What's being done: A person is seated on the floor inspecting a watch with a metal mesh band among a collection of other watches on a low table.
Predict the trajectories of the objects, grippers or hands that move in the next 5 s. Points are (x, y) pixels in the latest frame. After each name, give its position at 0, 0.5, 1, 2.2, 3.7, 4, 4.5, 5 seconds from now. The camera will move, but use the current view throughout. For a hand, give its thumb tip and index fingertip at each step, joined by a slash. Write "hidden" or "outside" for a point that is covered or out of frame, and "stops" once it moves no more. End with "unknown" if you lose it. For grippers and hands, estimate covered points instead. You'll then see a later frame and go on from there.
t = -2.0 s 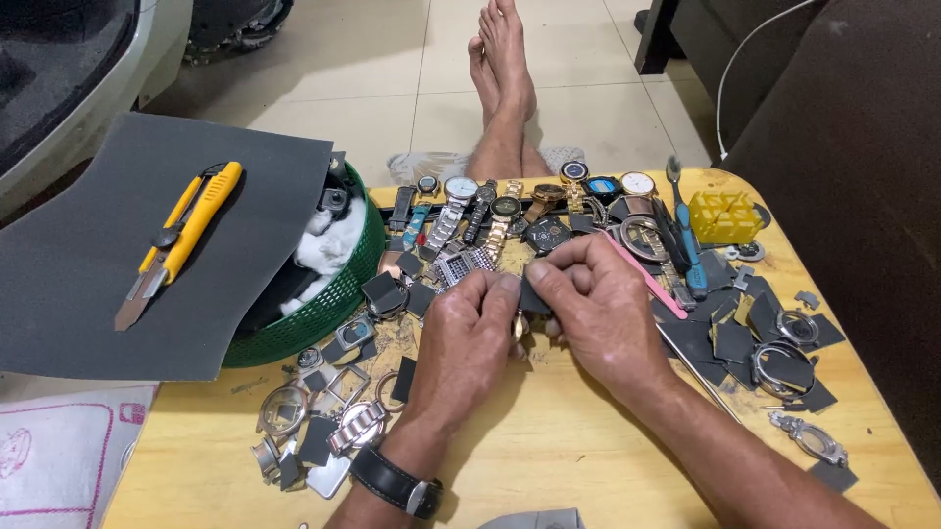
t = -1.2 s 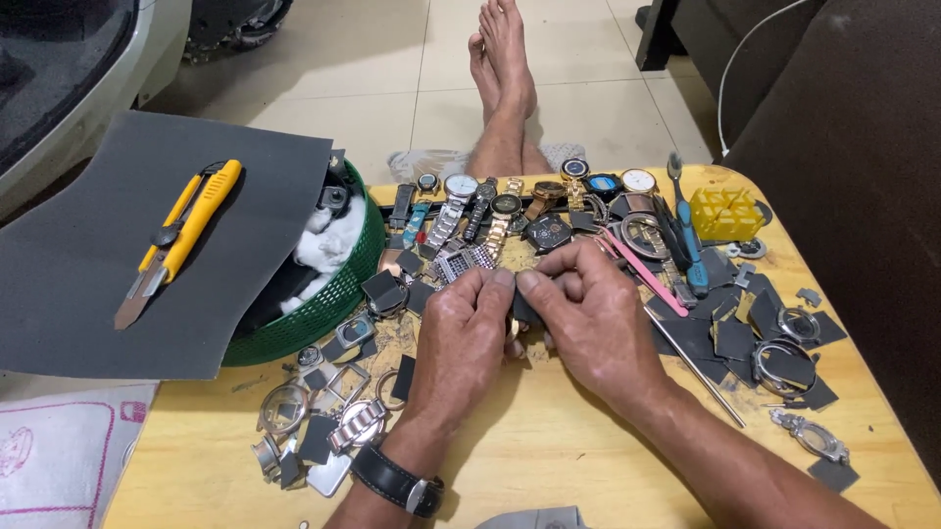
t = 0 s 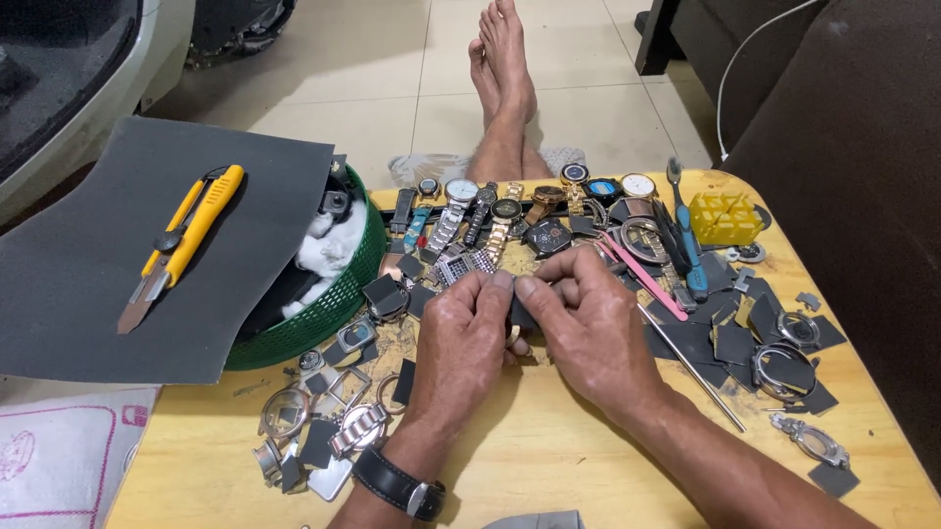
gold-cased watch with metal mesh band: (515, 329) (523, 323) (521, 318) (517, 315) stops
small dark sandpaper piece: (522, 312) (533, 304) (534, 300) (533, 304) (541, 293) (535, 305) (538, 304) (540, 297)
left hand: (503, 278)/(521, 312) (516, 292)/(539, 298) (510, 282)/(527, 305) (503, 280)/(519, 307) (525, 316)/(547, 305) (513, 312)/(537, 306) (508, 317)/(536, 303) (507, 326)/(534, 299)
right hand: (526, 281)/(535, 278) (535, 277)/(547, 269) (540, 274)/(552, 267) (539, 273)/(549, 272) (546, 267)/(554, 263) (535, 278)/(543, 273) (536, 277)/(544, 273) (544, 272)/(547, 266)

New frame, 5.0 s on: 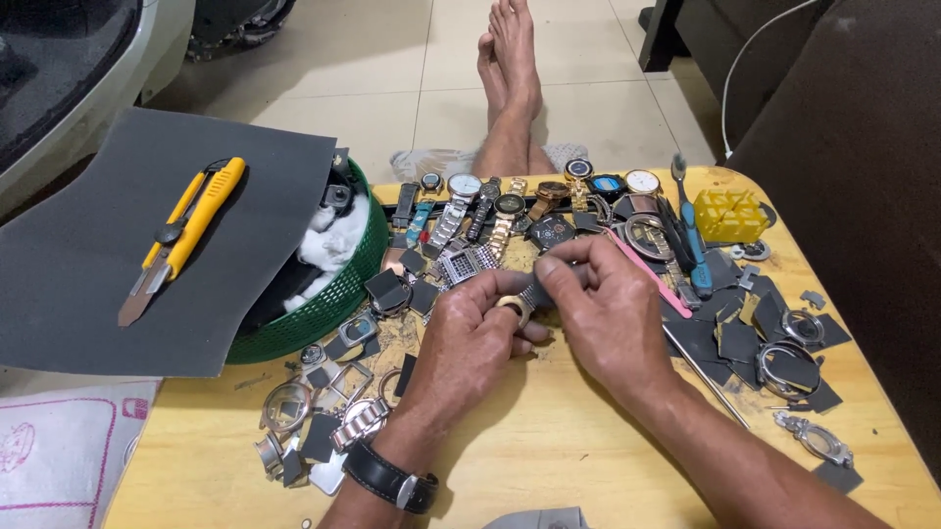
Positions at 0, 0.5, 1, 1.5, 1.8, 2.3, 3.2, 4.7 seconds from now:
left hand: (509, 320)/(537, 292) (508, 319)/(519, 252) (522, 309)/(520, 252) (515, 303)/(519, 261) (523, 319)/(530, 260) (524, 322)/(522, 255) stops

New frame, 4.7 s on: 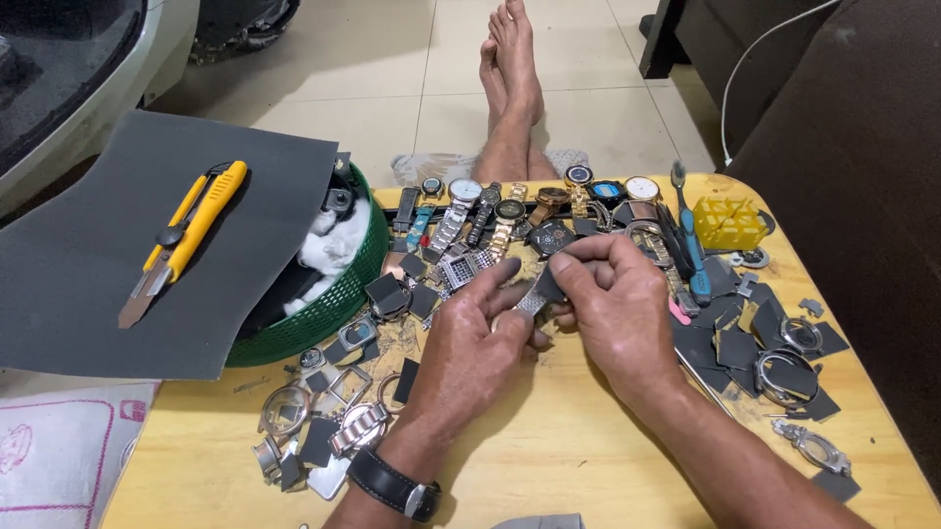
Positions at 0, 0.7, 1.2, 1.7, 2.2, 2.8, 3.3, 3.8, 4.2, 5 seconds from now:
gold-cased watch with metal mesh band: (529, 304) (520, 334) (522, 324) (523, 322) (522, 320) (517, 310) (526, 308) stops
small dark sandpaper piece: (551, 284) (528, 307) (533, 300) (541, 299) (539, 298) (533, 303) (542, 293) stops
left hand: (522, 321)/(523, 259) (511, 280)/(534, 309) (509, 284)/(533, 305) (509, 283)/(532, 314) (511, 278)/(529, 311) (503, 285)/(523, 294) (509, 304)/(519, 260) stops
right hand: (557, 262)/(566, 254) (530, 275)/(536, 271) (539, 275)/(541, 264) (547, 273)/(549, 259) (544, 269)/(548, 255) (543, 277)/(547, 267) (548, 269)/(551, 262) stops

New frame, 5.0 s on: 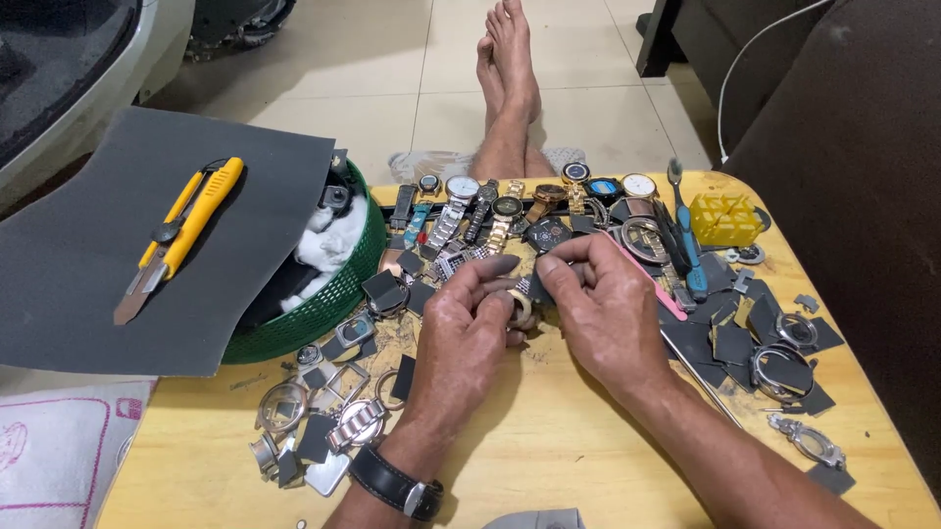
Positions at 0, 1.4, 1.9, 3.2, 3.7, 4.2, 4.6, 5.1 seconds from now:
left hand: (502, 296)/(515, 263) (504, 307)/(517, 270) (508, 318)/(515, 252) (541, 277)/(554, 302) (569, 283)/(563, 296) (544, 296)/(549, 296) (517, 291)/(540, 298) (513, 291)/(539, 294)
right hand: (546, 263)/(549, 260) (534, 272)/(549, 261) (538, 270)/(550, 261) (536, 270)/(531, 260) (543, 265)/(536, 254) (543, 271)/(534, 258) stops

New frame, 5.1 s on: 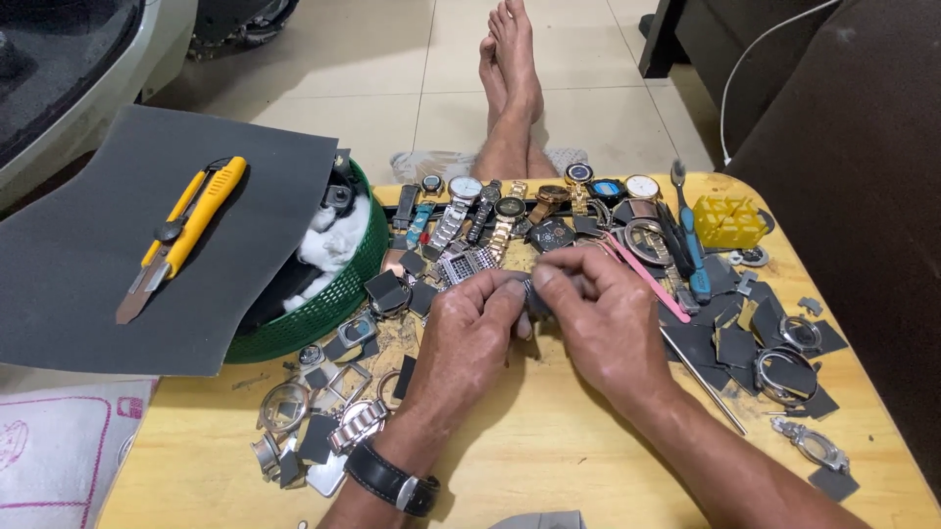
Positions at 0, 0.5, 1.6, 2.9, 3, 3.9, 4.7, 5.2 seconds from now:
left hand: (518, 292)/(544, 296) (518, 294)/(543, 301) (514, 284)/(528, 304) (507, 285)/(526, 300) (504, 281)/(523, 298) (508, 281)/(527, 304) stops

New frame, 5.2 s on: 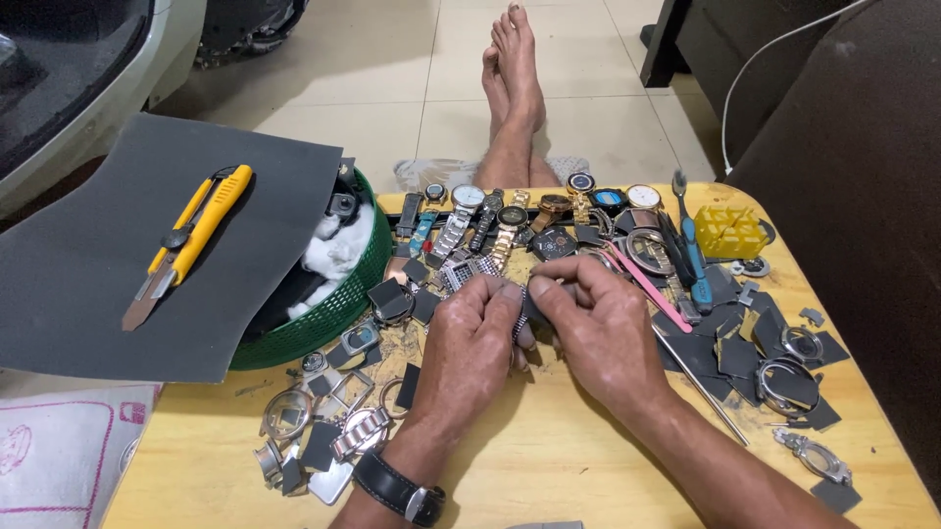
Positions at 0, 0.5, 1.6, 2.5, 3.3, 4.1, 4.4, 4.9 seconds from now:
left hand: (508, 292)/(529, 313) (521, 303)/(534, 316) (508, 289)/(530, 309) (511, 293)/(533, 313) (518, 299)/(538, 303) (515, 305)/(525, 275) stops

